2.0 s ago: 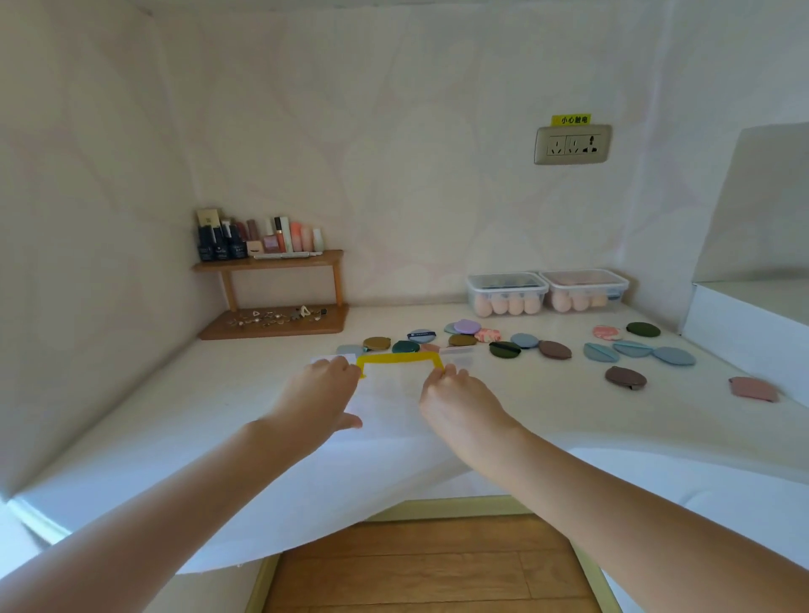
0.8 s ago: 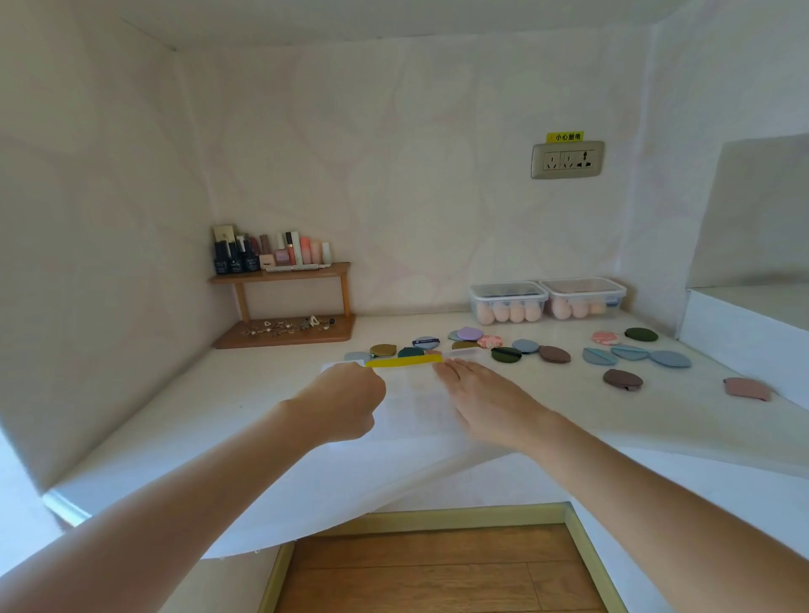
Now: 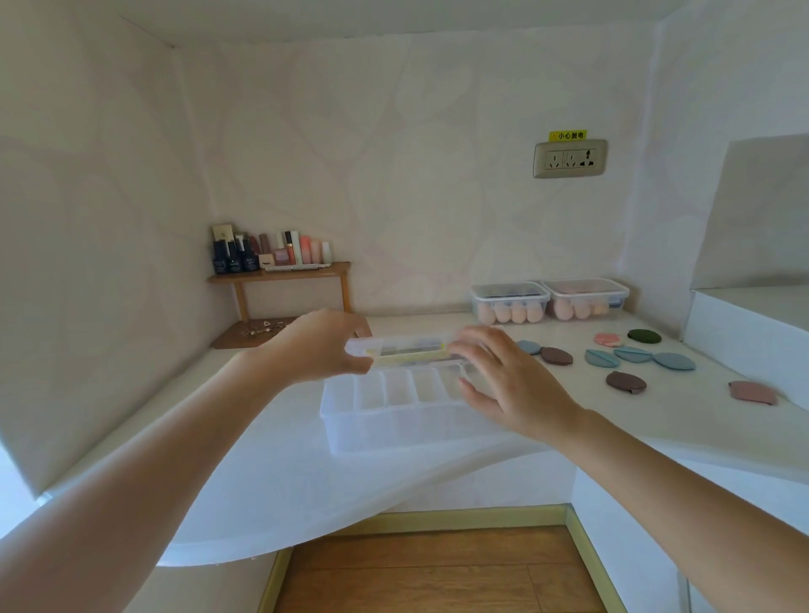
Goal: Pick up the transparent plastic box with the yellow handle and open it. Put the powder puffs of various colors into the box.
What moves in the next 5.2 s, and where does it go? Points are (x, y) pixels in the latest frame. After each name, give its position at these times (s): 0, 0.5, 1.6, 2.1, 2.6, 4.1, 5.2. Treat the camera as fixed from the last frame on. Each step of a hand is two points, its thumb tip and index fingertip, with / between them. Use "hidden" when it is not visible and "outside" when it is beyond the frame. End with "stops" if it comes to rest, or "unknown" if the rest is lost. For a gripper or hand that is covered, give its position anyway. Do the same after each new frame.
transparent plastic box with yellow handle: (404, 404) (406, 398) (272, 394) (305, 376) (338, 366) (396, 347) (396, 347)
round light blue powder puff: (356, 356) (356, 356) hidden (410, 353) (355, 338) (382, 375) (382, 375)
blue powder puff with dark strap: (425, 343) (425, 343) (425, 343) hidden hidden (424, 339) (380, 348)
left hand: (374, 359)/(371, 333) (336, 340)/(345, 363) (200, 363)/(219, 366) (231, 359)/(248, 360) (307, 369)/(319, 370) (382, 384)/(375, 378) (382, 378)/(379, 374)
right hand: (457, 378)/(452, 351) (455, 411)/(456, 374) (353, 364)/(346, 352) (399, 366)/(403, 352) (359, 329)/(353, 319) (412, 342)/(428, 332) (373, 347)/(376, 345)

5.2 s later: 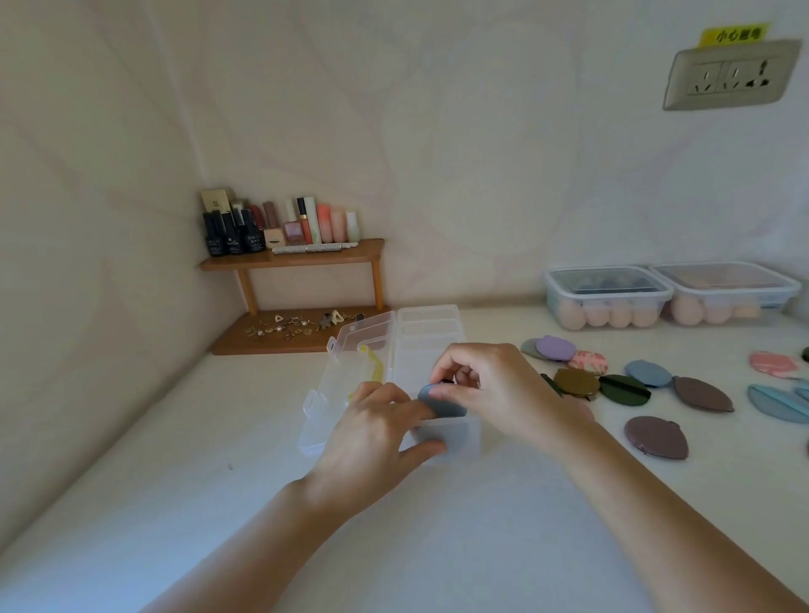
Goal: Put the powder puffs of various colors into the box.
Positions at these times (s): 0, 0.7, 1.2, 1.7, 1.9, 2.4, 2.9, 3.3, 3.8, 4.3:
blue powder puff with dark strap: (441, 399) (486, 436) (487, 444) hidden hidden hidden hidden hidden hidden hidden
round light blue powder puff: (648, 373) (648, 373) (648, 373) (651, 368) (651, 367) (590, 342) (502, 396) (499, 411) (490, 430) hidden
left hand: (443, 445)/(436, 427) (481, 461)/(469, 438) (482, 469)/(471, 440) (513, 446)/(508, 429) (510, 448)/(505, 436) (523, 441)/(499, 419) (521, 442)/(490, 421) (513, 450)/(481, 423) (508, 461)/(481, 428) (518, 465)/(494, 427)
right hand: (427, 391)/(433, 390) (475, 429)/(457, 416) (486, 427)/(473, 422) (654, 363)/(653, 345) (661, 365)/(664, 351) (583, 348)/(584, 344) (503, 387)/(498, 377) (495, 402)/(477, 406) (495, 413)/(485, 417) (591, 366)/(590, 378)

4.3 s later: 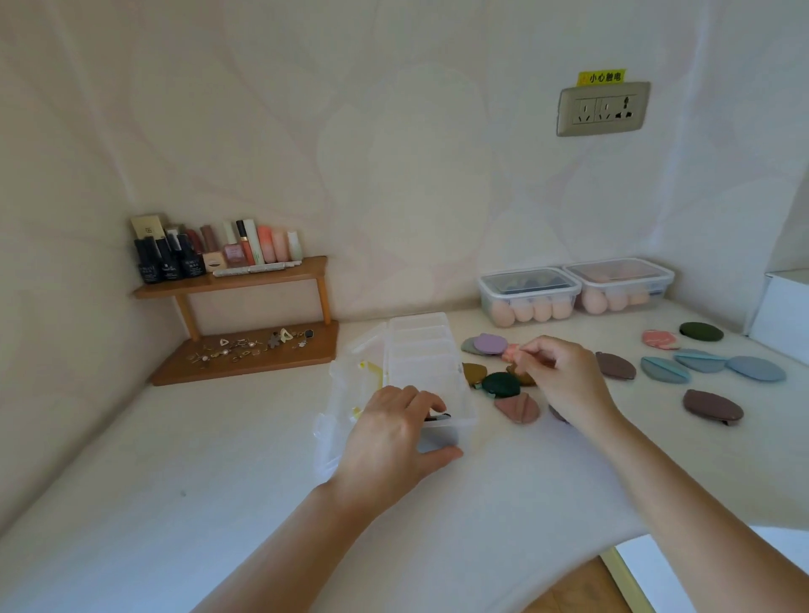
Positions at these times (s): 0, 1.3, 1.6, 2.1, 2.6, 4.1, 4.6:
light blue teardrop powder puff: (665, 370) (634, 334) (504, 358) (468, 407) (461, 415) (463, 428) (466, 435)
left hand: (460, 447)/(439, 417) (484, 438)/(466, 411) (479, 440)/(462, 413) (469, 485)/(463, 439) (467, 476)/(464, 433) (464, 479)/(457, 438) (459, 490)/(455, 454)
right hand: (517, 354)/(517, 365) (654, 318)/(652, 337) (529, 357)/(520, 346) (474, 394)/(463, 392) (464, 399)/(461, 404) (470, 405)/(457, 400) (458, 420)/(449, 419)

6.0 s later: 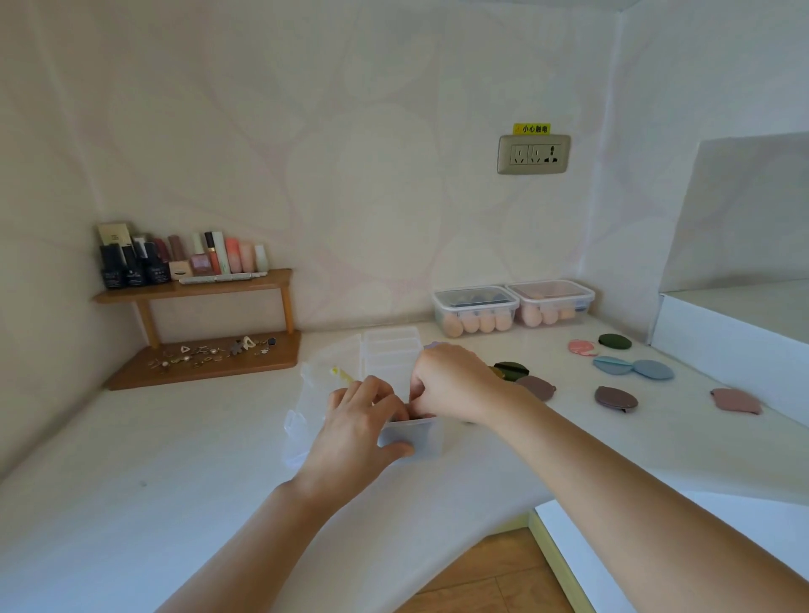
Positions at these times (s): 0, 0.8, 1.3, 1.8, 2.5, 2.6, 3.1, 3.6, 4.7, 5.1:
light blue teardrop powder puff: (410, 423) (433, 414) (433, 414) (433, 414) (433, 414) (433, 414) (433, 414) hidden hidden hidden
light blue powder puff with ribbon: (613, 365) (613, 365) (613, 365) (582, 345) (586, 329) (574, 330) (462, 351) (429, 399) (423, 422) (423, 421)
left hand: (409, 450)/(403, 422) (448, 452)/(434, 409) (447, 429)/(439, 413) (426, 396)/(432, 410) (409, 381)/(416, 384) (408, 380)/(419, 377) (406, 394)/(409, 402) (397, 391)/(405, 375) (416, 410)/(426, 398) (403, 409)/(428, 398)
right hand: (415, 403)/(418, 415) (566, 356)/(565, 354) (585, 372)/(589, 357) (572, 358)/(563, 361) (573, 352)/(577, 336) (558, 354)/(572, 337) (439, 360)/(421, 347) (413, 387)/(403, 395) (416, 403)/(408, 408) (443, 403)/(412, 439)

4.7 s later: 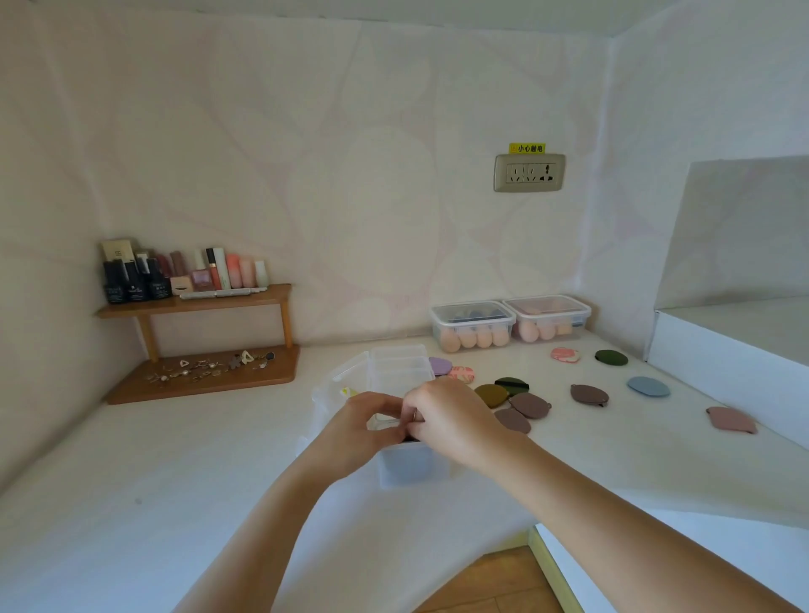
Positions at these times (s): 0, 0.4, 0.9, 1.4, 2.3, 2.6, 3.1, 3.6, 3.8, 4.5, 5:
transparent plastic box with yellow handle: (394, 411) (394, 411) (398, 404) (403, 405) (400, 403) (398, 403) (397, 400) (381, 401) (371, 397) (373, 392) (374, 392)
light blue oval powder puff: (647, 387) (647, 387) (647, 387) (596, 382) (467, 368) (432, 400) (432, 419) (416, 418) (406, 412) (412, 407) (411, 402)
dark green powder puff with black strap: (511, 386) (511, 386) (511, 386) (511, 386) (511, 386) (511, 386) (511, 386) (511, 386) (511, 386) (490, 340) (412, 342)
left hand: (409, 428)/(419, 416) (396, 427)/(421, 416) (453, 443)/(431, 407) (459, 444)/(436, 413) (465, 444)/(437, 410) (460, 448)/(430, 416) (463, 449)/(426, 427) (439, 437)/(409, 407) (429, 432)/(398, 393) (437, 427)/(415, 397) (436, 424)/(414, 406)
right hand: (409, 420)/(401, 425) (436, 421)/(405, 457) (550, 382)/(552, 356) (630, 380)/(649, 381) (479, 366)/(460, 347) (432, 390)/(416, 386) (422, 402)/(417, 403) (457, 381)/(442, 386) (510, 376)/(505, 361) (500, 324)/(486, 325) (414, 356)/(401, 339)

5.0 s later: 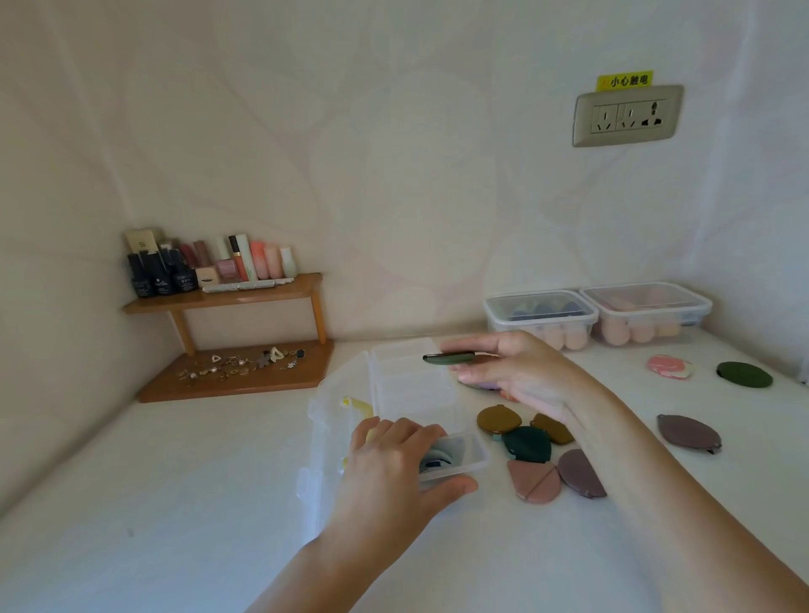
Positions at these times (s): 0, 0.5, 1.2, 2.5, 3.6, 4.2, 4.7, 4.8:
transparent plastic box with yellow handle: (404, 415) (404, 416) (409, 413) (423, 410) (421, 404) (420, 402) (418, 409) (409, 422)
light blue oval powder puff: (445, 446) (441, 445) (450, 447) (461, 434) hidden hidden hidden hidden
dark green powder puff with black strap: (451, 358) (435, 409) (450, 430) (478, 424) hidden hidden hidden hidden
round dark green powder puff: (743, 374) (743, 374) (743, 374) (667, 324) (450, 417) (451, 418) (454, 424) (451, 442)
left hand: (478, 481)/(451, 443) (478, 480)/(440, 446) (479, 484)/(451, 435) (491, 467)/(455, 416) (494, 465)/(455, 406) (488, 465)/(460, 414) (480, 465)/(462, 420) (474, 486)/(456, 440)
right hand: (454, 376)/(438, 352) (432, 399)/(414, 398) (441, 425)/(429, 430) (682, 334)/(672, 319) (441, 394)/(424, 401) (451, 401)/(448, 420) (588, 427)/(578, 415) (592, 445)/(584, 422)

